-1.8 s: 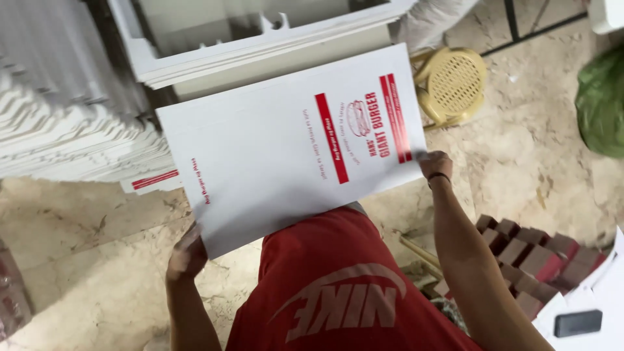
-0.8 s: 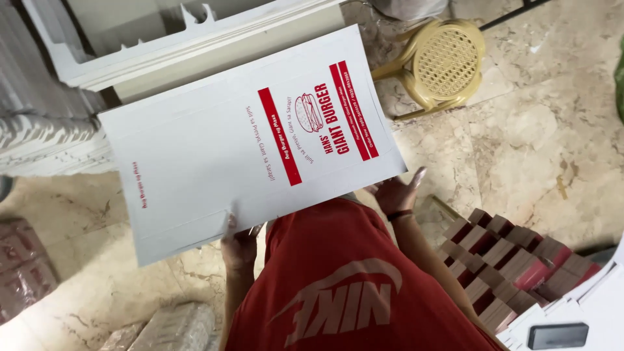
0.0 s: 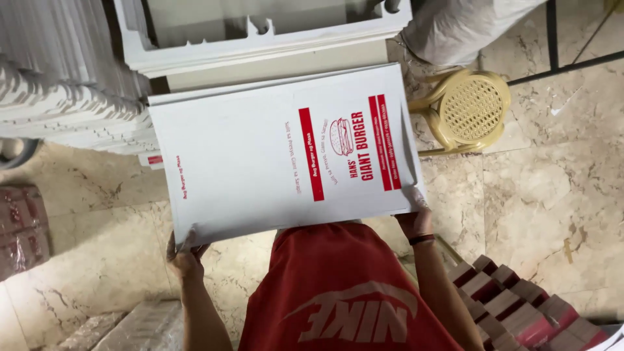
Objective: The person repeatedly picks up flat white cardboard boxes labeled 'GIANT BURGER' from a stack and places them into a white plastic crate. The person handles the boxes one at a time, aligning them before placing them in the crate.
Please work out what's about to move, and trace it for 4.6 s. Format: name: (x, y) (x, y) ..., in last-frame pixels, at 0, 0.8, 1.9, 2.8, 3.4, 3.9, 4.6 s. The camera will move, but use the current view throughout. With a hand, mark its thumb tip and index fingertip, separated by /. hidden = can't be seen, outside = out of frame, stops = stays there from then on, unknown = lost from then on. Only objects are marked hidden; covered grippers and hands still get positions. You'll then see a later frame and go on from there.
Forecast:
left hand: (191, 230)/(175, 228) (378, 175)/(356, 132) (362, 119)/(367, 87) (355, 153)/(371, 119) (352, 149)/(369, 118) (291, 212)/(319, 203) (321, 217)/(336, 207)
right hand: (413, 191)/(405, 185) (392, 204)/(397, 220) (395, 122)/(400, 145) (376, 112)/(385, 98) (397, 79)/(405, 54) (308, 237)/(316, 227) (318, 220)/(315, 230)

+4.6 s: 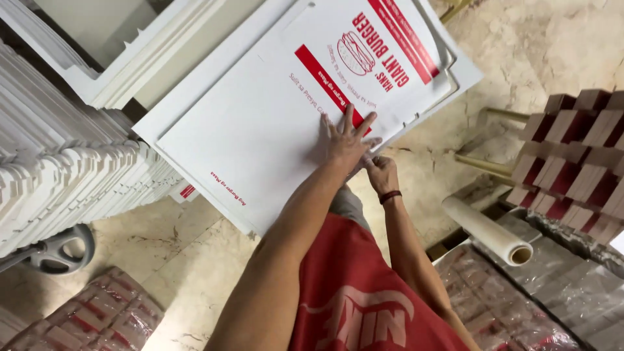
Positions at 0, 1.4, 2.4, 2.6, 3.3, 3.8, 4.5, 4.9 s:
printed Giant Burger cardboard box blank: (307, 107) (306, 106) (312, 111) (300, 121) (303, 110) (305, 104) stops
left hand: (368, 150)/(377, 132) (349, 153)/(364, 115) (260, 231)/(268, 188) (264, 232)/(272, 188) (254, 220)/(270, 179) (260, 222)/(270, 179) (258, 217)/(271, 178) (266, 195)/(277, 174)
right hand: (364, 158)/(367, 169) (361, 152)/(363, 165) (316, 209)/(318, 210) (271, 239)/(276, 232) (272, 230)/(278, 242) (283, 224)/(277, 233) (280, 218)/(278, 239) (277, 220)/(280, 221)

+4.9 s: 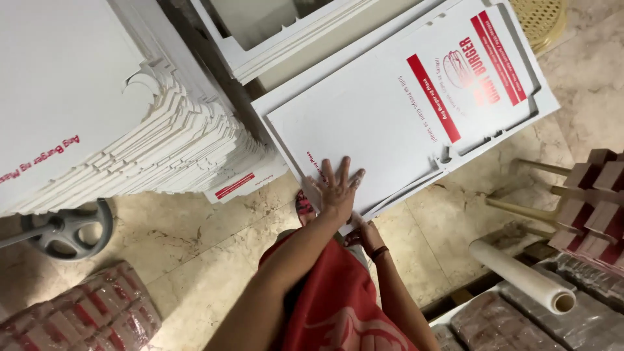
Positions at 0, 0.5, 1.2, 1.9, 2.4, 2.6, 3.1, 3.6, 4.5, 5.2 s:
printed Giant Burger cardboard box blank: (400, 102) (400, 104) (409, 112) (411, 111) (447, 171) (468, 205) (486, 204) (450, 147) (402, 127) (405, 95)
left hand: (345, 186)/(364, 165) (339, 189)/(361, 166) (310, 168)/(340, 132) (337, 108)/(317, 84) (369, 237)/(358, 227) (373, 191)/(358, 172) (348, 144)/(366, 135) (313, 180)/(301, 192) (311, 186)/(300, 179) (340, 131)/(322, 109)
right hand: (351, 212)/(348, 217) (347, 222)/(343, 212) (330, 218)/(322, 234) (379, 205)/(378, 206) (485, 289)/(483, 249) (558, 334)/(535, 289) outside (583, 73)/(590, 70) (540, 104)/(545, 103) (516, 79)/(522, 88)

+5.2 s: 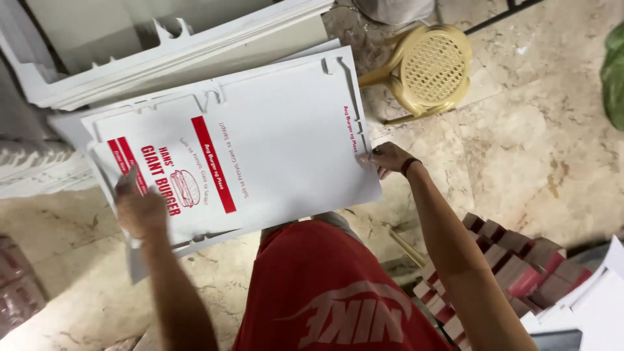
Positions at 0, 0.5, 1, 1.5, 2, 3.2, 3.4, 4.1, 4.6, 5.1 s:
printed Giant Burger cardboard box blank: (239, 156) (244, 153) (230, 157) (227, 150) (233, 154) (246, 151) (249, 153) (255, 157) (250, 161) (248, 154)
left hand: (160, 182)/(134, 160) (274, 181)/(270, 162) (346, 172)/(360, 133) (353, 176)/(352, 137) (351, 179)/(350, 139) (348, 187)/(361, 147) (346, 182)/(356, 149) (351, 200)/(348, 140) (340, 175)/(346, 147) (263, 218)/(271, 177)
right hand: (360, 157)/(371, 164) (360, 158)/(372, 164) (368, 174)/(381, 177) (364, 175)/(378, 183) (367, 183)/(377, 179) (361, 184)/(371, 187) (367, 176)/(366, 183) (364, 174)/(368, 199) (379, 185)/(381, 188) (274, 213)/(273, 226)

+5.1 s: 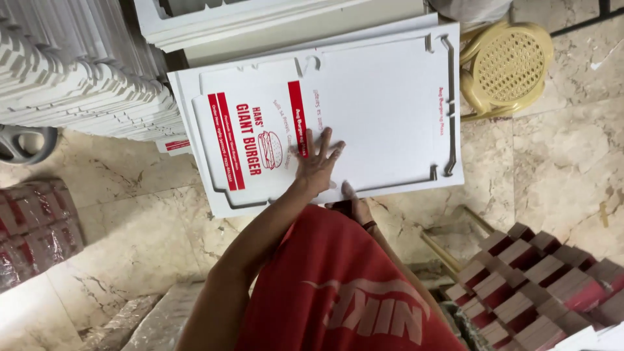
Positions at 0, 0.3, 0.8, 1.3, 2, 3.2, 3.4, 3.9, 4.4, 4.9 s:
printed Giant Burger cardboard box blank: (322, 119) (328, 126) (325, 125) (326, 118) (327, 136) (332, 131) (339, 129) (339, 127) (328, 119) (328, 119)
white cardboard offcut frame: hidden hidden hidden hidden hidden hidden hidden hidden (332, 134) (320, 121)
left hand: (328, 185)/(343, 145) (339, 189)/(348, 150) (327, 178)/(350, 144) (326, 173)/(351, 141) (243, 120)/(215, 92) (224, 171)/(207, 165) (221, 172)/(215, 161) (224, 173)/(215, 175) (204, 168)/(196, 168) (156, 150)/(141, 143)
right hand: (344, 180)/(333, 196) (355, 182)/(352, 197) (340, 190)/(330, 199) (339, 186)/(331, 212) (433, 192)/(434, 199) (453, 115)/(457, 124) (451, 109)/(462, 121) (456, 115)/(466, 115) (471, 106)/(470, 101) (483, 98)/(484, 88)

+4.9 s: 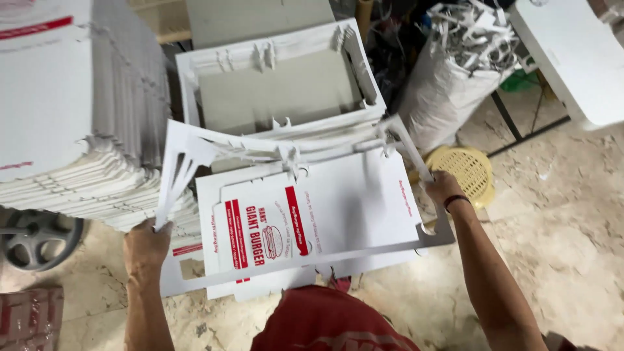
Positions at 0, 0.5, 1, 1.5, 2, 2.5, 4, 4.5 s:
printed Giant Burger cardboard box blank: (314, 216) (314, 216) (314, 216) (314, 216) (314, 216) hidden (326, 233) (335, 243)
white cardboard offcut frame: (302, 205) (315, 211) (303, 179) (284, 86) (283, 96) stops
left hand: (175, 228)/(165, 224) (194, 233)/(182, 230) (164, 214)/(153, 209) (160, 119)/(152, 115) (194, 116)/(184, 121) (219, 128)/(195, 106) (237, 240)/(233, 238) (204, 266)/(199, 261)
right hand: (422, 188)/(424, 184) (424, 190)/(423, 179) (425, 163)/(428, 151) (404, 80)/(409, 70) (372, 80)/(380, 79) (347, 102)/(359, 92) (420, 211)/(424, 212) (410, 247)/(424, 261)

